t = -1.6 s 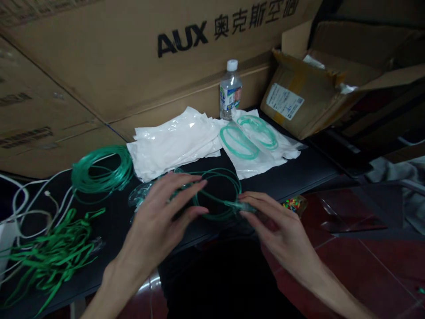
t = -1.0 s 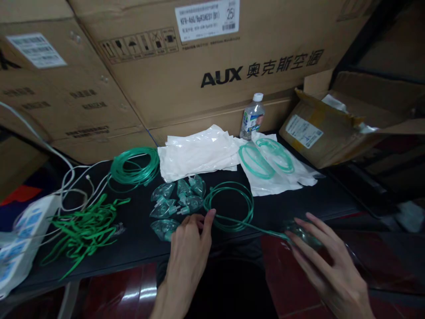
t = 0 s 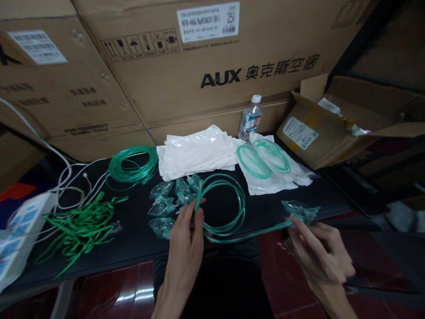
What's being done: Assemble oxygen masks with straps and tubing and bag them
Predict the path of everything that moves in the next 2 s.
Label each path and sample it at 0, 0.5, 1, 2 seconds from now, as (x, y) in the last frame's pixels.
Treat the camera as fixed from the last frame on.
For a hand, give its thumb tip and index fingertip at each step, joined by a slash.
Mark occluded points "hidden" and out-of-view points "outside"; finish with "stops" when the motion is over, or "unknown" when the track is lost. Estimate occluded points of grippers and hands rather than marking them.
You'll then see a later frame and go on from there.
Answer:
clear green oxygen mask: (301, 213) (276, 181) (245, 202) (235, 233)
coiled green oxygen tube: (221, 207) (218, 210) (221, 225) (228, 252)
left hand: (202, 209)/(206, 201) (192, 211)/(199, 201) (203, 213)/(212, 200) (234, 237)/(229, 239)
right hand: (289, 225)/(286, 220) (257, 203)/(266, 200) (244, 206)/(239, 183) (224, 254)/(221, 234)

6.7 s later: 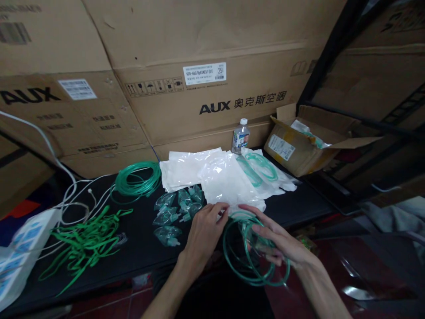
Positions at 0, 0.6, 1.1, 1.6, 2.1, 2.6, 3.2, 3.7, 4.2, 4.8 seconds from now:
clear green oxygen mask: (259, 241) (266, 220) (259, 228) (259, 227) (253, 234) (253, 243) (259, 229) (261, 213) (274, 221) (265, 223)
coiled green oxygen tube: (251, 250) (251, 238) (254, 246) (252, 242) (250, 253) (252, 261) (251, 252) (250, 235) (263, 250) (254, 247)
white and clear pouch: (228, 182) (219, 184) (220, 181) (231, 173) (225, 180) (226, 180) (225, 182) (221, 181) stops
left hand: (226, 211)/(230, 208) (233, 213)/(238, 209) (237, 209)/(242, 209) (236, 211)/(236, 211) (229, 215)/(235, 209) (228, 212)/(233, 207) (223, 206)/(226, 204) (223, 219)/(229, 213) (222, 214)/(225, 211) (225, 212)/(225, 210)
right hand: (251, 227)/(241, 208) (261, 206)/(251, 198) (247, 211)/(242, 205) (247, 213)/(242, 199) (241, 221)/(231, 217) (241, 228)/(233, 218) (245, 214)/(232, 211) (257, 201)/(254, 206) (267, 208)/(248, 205) (257, 207)/(241, 215)

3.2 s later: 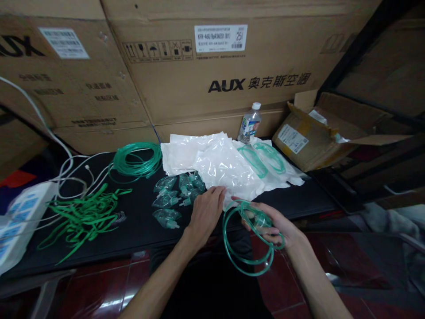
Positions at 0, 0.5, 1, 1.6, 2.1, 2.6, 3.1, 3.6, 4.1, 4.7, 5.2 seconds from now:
clear green oxygen mask: (260, 219) (264, 203) (276, 212) (266, 213) (263, 203) (254, 203) (247, 201) (251, 181) (251, 184) (248, 176) (265, 164)
coiled green oxygen tube: (249, 239) (250, 223) (261, 239) (253, 235) (248, 220) (243, 209) (239, 207) (246, 192) (246, 186) (242, 178) (260, 163)
white and clear pouch: (228, 169) (223, 168) (224, 170) (223, 168) (221, 165) (221, 166) (224, 158) (241, 154) (247, 167) (243, 164) (265, 160)
left hand: (224, 194)/(227, 191) (223, 206)/(229, 200) (222, 201)/(226, 198) (225, 199)/(225, 198) (225, 195)/(224, 201) (228, 192)/(228, 183) (237, 196)/(240, 190) (249, 202)/(254, 196) (246, 189)/(248, 189) (253, 186)/(256, 188) (268, 208)/(271, 209)
right hand: (247, 203)/(232, 199) (260, 191)/(256, 195) (271, 199)/(251, 194) (260, 197)/(242, 203) (257, 194)/(249, 192) (254, 192)/(249, 191) (241, 189)/(238, 191) (260, 172)/(252, 173) (248, 185)/(250, 184) (255, 175)/(247, 178) (274, 157)/(265, 153)

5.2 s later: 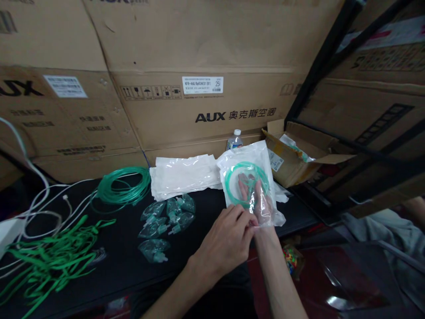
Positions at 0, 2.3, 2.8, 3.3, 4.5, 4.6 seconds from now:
clear green oxygen mask: (250, 185) (271, 175) (263, 175) (264, 169) hidden hidden
coiled green oxygen tube: (246, 184) (265, 172) (260, 172) (261, 167) hidden hidden
white and clear pouch: (249, 183) (277, 176) (264, 175) (269, 169) (267, 173) (266, 171)
pouch containing green mask and tubing: (240, 186) (240, 186) (240, 186) (251, 180) stops
left hand: (255, 230)/(258, 231) (255, 161)/(255, 166) (238, 200)/(230, 194) unknown
right hand: (256, 179)/(249, 175) (301, 193)/(289, 197) (264, 196)/(267, 182) (267, 191)/(263, 179) (271, 191)/(270, 184) (269, 186)/(267, 182)

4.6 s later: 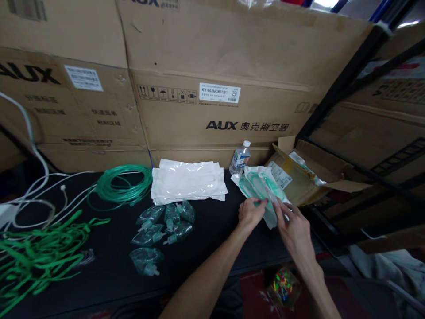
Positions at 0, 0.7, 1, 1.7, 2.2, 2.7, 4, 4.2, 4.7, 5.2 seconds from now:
pouch containing green mask and tubing: (256, 193) (250, 200) stops
clear green oxygen mask: (179, 232) (179, 232) (179, 232) (179, 232) (173, 241) (181, 245) (207, 235) (207, 234) (193, 247) (194, 256)
small metal nose clip: hidden hidden hidden hidden hidden hidden hidden (88, 235) (148, 244) (170, 243)
left hand: (264, 202)/(260, 201) (252, 204)/(240, 190) (244, 229)/(241, 213) (143, 284)/(149, 276) (102, 285)/(108, 275) (82, 264)/(99, 248) (89, 253)/(101, 240) (88, 243)/(99, 227) (151, 246)/(154, 235) (176, 246)/(174, 235)
right hand: (276, 205)/(274, 199) (273, 200)/(280, 193) (262, 227)/(260, 210) (181, 248)/(178, 232) (171, 249)/(167, 239) (178, 256)/(171, 242) (224, 233)/(202, 225) (220, 232)/(196, 232) (184, 258)/(185, 250) (181, 265)/(183, 262)

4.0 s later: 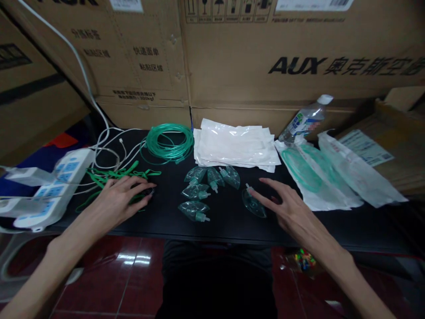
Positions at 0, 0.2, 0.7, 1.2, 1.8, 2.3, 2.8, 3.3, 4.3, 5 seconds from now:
clear green oxygen mask: (254, 202) (254, 201) (246, 211) (252, 220) (258, 225) (259, 231) (263, 241) (268, 246) (270, 262) (274, 263)
small metal nose clip: hidden (146, 181) (204, 199) (226, 203) (237, 217) (236, 223) (241, 233) (242, 239) (243, 254) (249, 255)
left hand: (148, 196)/(155, 187) (148, 188)/(153, 176) (208, 202)/(208, 193) (233, 207)/(229, 196) (242, 225)/(243, 210) (236, 225)/(242, 217) (243, 236)/(247, 227) (245, 243)/(252, 235) (245, 258)/(250, 248) (242, 270)/(255, 251)
right hand: (275, 204)/(250, 191) (269, 202)/(241, 197) (238, 219)/(236, 212) (239, 226)/(239, 223) (242, 227)/(239, 228) (237, 238)/(240, 235) (246, 259)/(245, 248) (247, 259)/(248, 252) (254, 286)/(251, 274) (255, 286)/(248, 270)

